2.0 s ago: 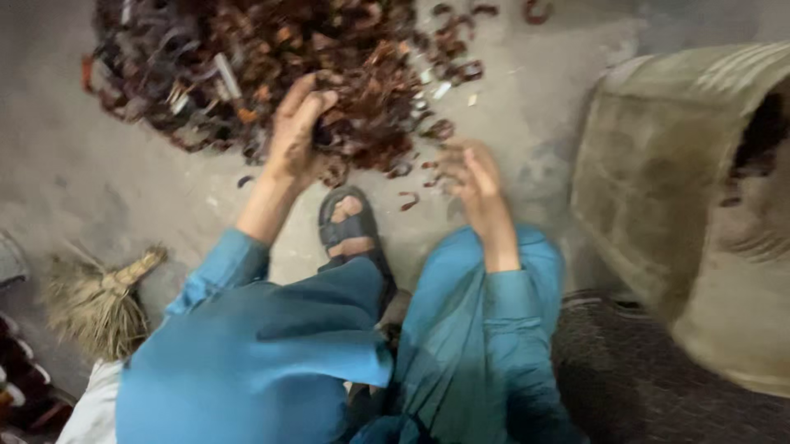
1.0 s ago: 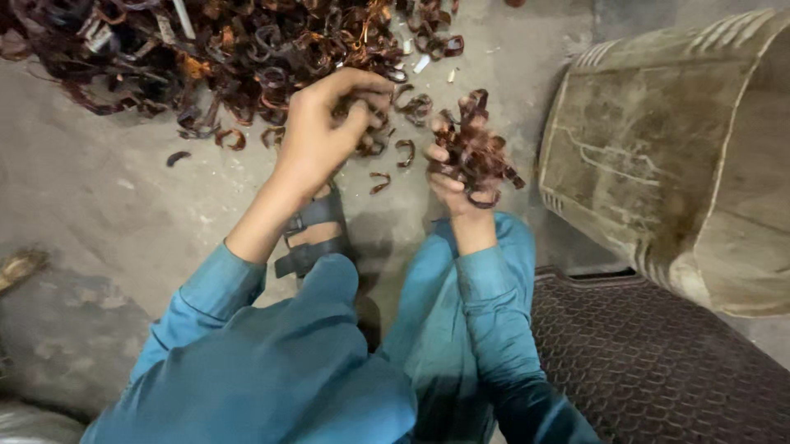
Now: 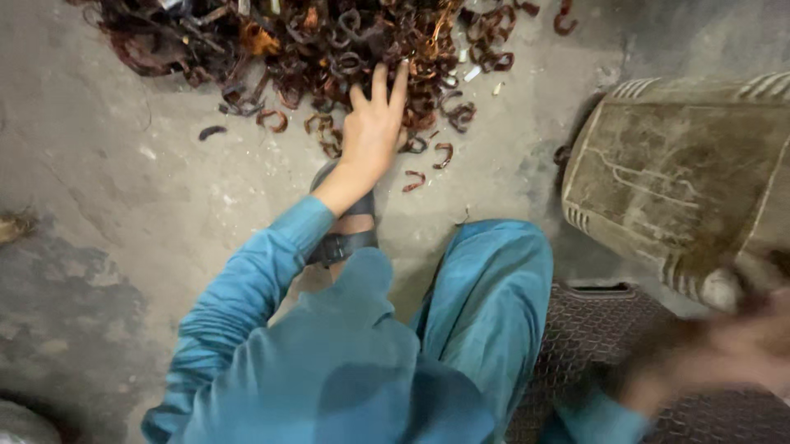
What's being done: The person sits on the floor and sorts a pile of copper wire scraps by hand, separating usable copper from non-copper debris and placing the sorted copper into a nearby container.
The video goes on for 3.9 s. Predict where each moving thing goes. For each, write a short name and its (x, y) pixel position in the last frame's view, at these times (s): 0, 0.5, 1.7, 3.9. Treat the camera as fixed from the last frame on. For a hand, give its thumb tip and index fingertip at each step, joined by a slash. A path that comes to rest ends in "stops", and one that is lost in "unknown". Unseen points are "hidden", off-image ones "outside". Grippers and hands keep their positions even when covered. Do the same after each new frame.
handful of copper wire scraps: (413, 80) (399, 107) (466, 166) hidden
left hand: (394, 132)/(399, 66) (403, 124)/(390, 72) (445, 160)/(449, 138) (401, 197)/(408, 146)
right hand: (735, 290)/(763, 276) (452, 144)/(442, 135) (494, 152)/(453, 122) (767, 350)/outside

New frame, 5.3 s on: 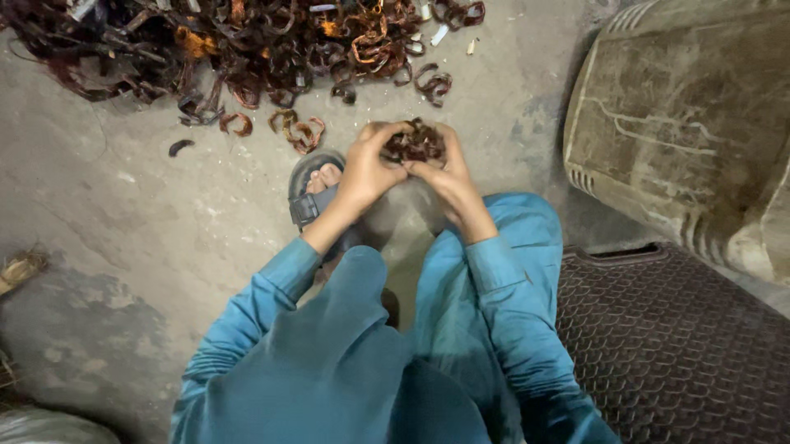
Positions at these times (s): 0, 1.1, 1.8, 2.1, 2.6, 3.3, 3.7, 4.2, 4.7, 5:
handful of copper wire scraps: hidden hidden hidden hidden (300, 131) (325, 118) (371, 126) (377, 111) (497, 128) outside
left hand: (407, 167)/(408, 126) (400, 67)/(402, 52) (348, 116)/(342, 98) (373, 98)/(366, 93) (278, 129)/(261, 100) (326, 140)/(302, 103) (367, 152)/(339, 87) (379, 128)/(367, 76) (480, 153)/(491, 92) outside
right hand: (406, 163)/(427, 121) (422, 156)/(422, 120) (731, 220)/outside (725, 230)/outside (409, 122)/(437, 90) (375, 185)/(374, 106) (377, 161)/(386, 85) (378, 123)/(380, 79) (502, 147)/(528, 104) outside

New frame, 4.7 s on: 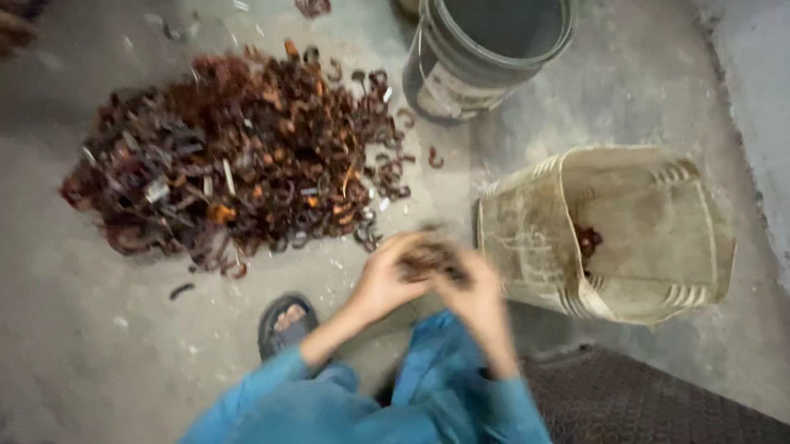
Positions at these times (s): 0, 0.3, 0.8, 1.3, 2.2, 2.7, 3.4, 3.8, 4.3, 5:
handful of copper wire scraps: (430, 261) (665, 239) (652, 283) hidden hidden hidden hidden hidden hidden hidden
handful of bright and dark copper scraps: hidden hidden hidden hidden hidden (301, 265) (367, 287) (402, 279) (395, 259) (341, 241)
left hand: (423, 284)/(423, 243) (662, 258)/(682, 199) (638, 248)/(652, 213) (290, 207)/(209, 188) (289, 231)/(230, 210) (291, 268)/(274, 251) (356, 301)/(339, 250) (306, 249)/(335, 244) (393, 285)/(389, 256) (320, 250)/(309, 220)
right hand: (438, 278)/(449, 249) (654, 257)/(685, 238) (647, 278)/(663, 262) (341, 295)/(342, 283) (360, 294)/(360, 283) (364, 280)/(362, 271) (392, 278)/(367, 272) (428, 262)/(383, 254) (419, 252)/(397, 243) (422, 246)/(390, 238)

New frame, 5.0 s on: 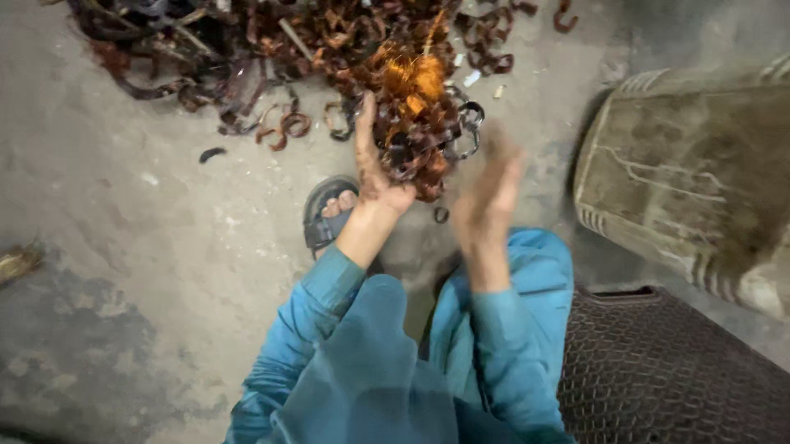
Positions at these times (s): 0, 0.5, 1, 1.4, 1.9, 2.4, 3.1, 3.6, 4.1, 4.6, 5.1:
handful of bright and dark copper scraps: (417, 121) outside hidden hidden hidden hidden hidden hidden hidden hidden hidden
handful of curled copper scraps: hidden hidden hidden (394, 89) (389, 114) (398, 152) (412, 176) (373, 186) (363, 187) (367, 180) (359, 179)
left hand: (391, 131)/(377, 81) outside (537, 125)/(534, 84) (386, 141)/(332, 68) (383, 156)/(358, 90) (395, 174)/(389, 117) (415, 208)/(403, 142) (352, 178)/(378, 169) (343, 186)/(365, 172) (346, 178)/(361, 151) (342, 177)/(357, 152)
right hand: (528, 148)/(481, 125) outside (692, 276)/outside (406, 176)/(448, 127) (396, 154)/(432, 105) (390, 172)/(415, 122) (404, 194)/(422, 149) (432, 196)/(427, 166) (435, 108)/(433, 96) (468, 125)/(467, 130) (514, 124)/(508, 131)

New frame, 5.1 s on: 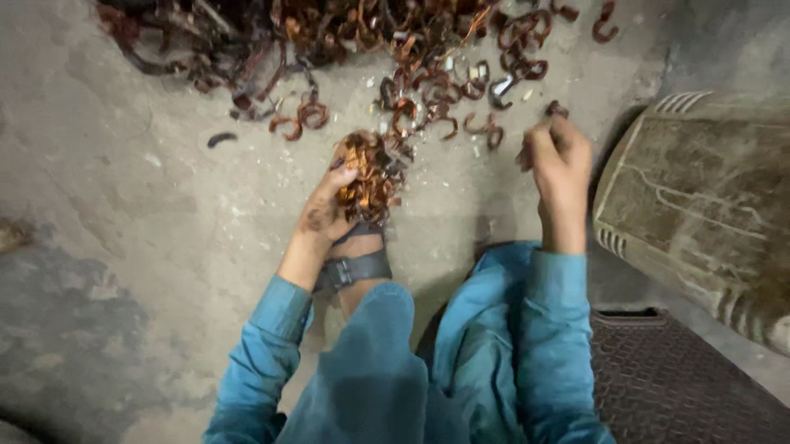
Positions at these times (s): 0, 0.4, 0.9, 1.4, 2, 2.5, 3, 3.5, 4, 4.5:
handful of curled copper scraps: (369, 175) (367, 175) (333, 155) (312, 154) (604, 185) outside hidden hidden hidden hidden
small bunch of dark wire curls: hidden hidden hidden (395, 148) (692, 226) outside (505, 134) (401, 166) (385, 157) (422, 166)
left hand: (353, 171)/(369, 146) (349, 172)/(365, 153) (319, 151)/(334, 136) (297, 148)/(306, 121) (653, 162)/(650, 122) outside (357, 138)/(346, 82) (380, 104)/(383, 80) (340, 159)/(362, 120) (354, 155)/(364, 118)
right hand: (537, 132)/(530, 139) (507, 134)/(531, 123) (394, 141)/(445, 63) (384, 150)/(398, 129) (714, 219)/(706, 204) outside (468, 149)/(491, 118) (384, 186)/(390, 148) (387, 195)/(367, 158) (432, 165)/(428, 148)

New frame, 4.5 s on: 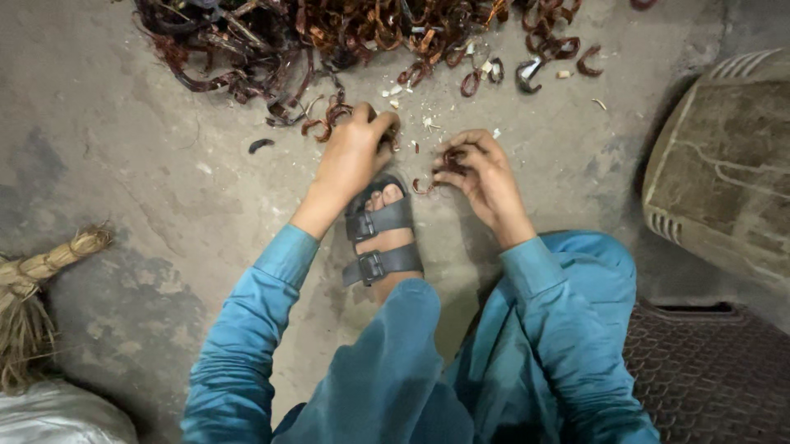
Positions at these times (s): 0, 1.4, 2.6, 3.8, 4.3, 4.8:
handful of dark copper scraps: hidden hidden outside (420, 38) outside hidden
left hand: (385, 154)/(392, 117) (462, 200)/(469, 174) (433, 4)/outside (436, 59)/(427, 5) outside (750, 42)/outside
right hand: (464, 158)/(458, 142) outside outside outside outside outside

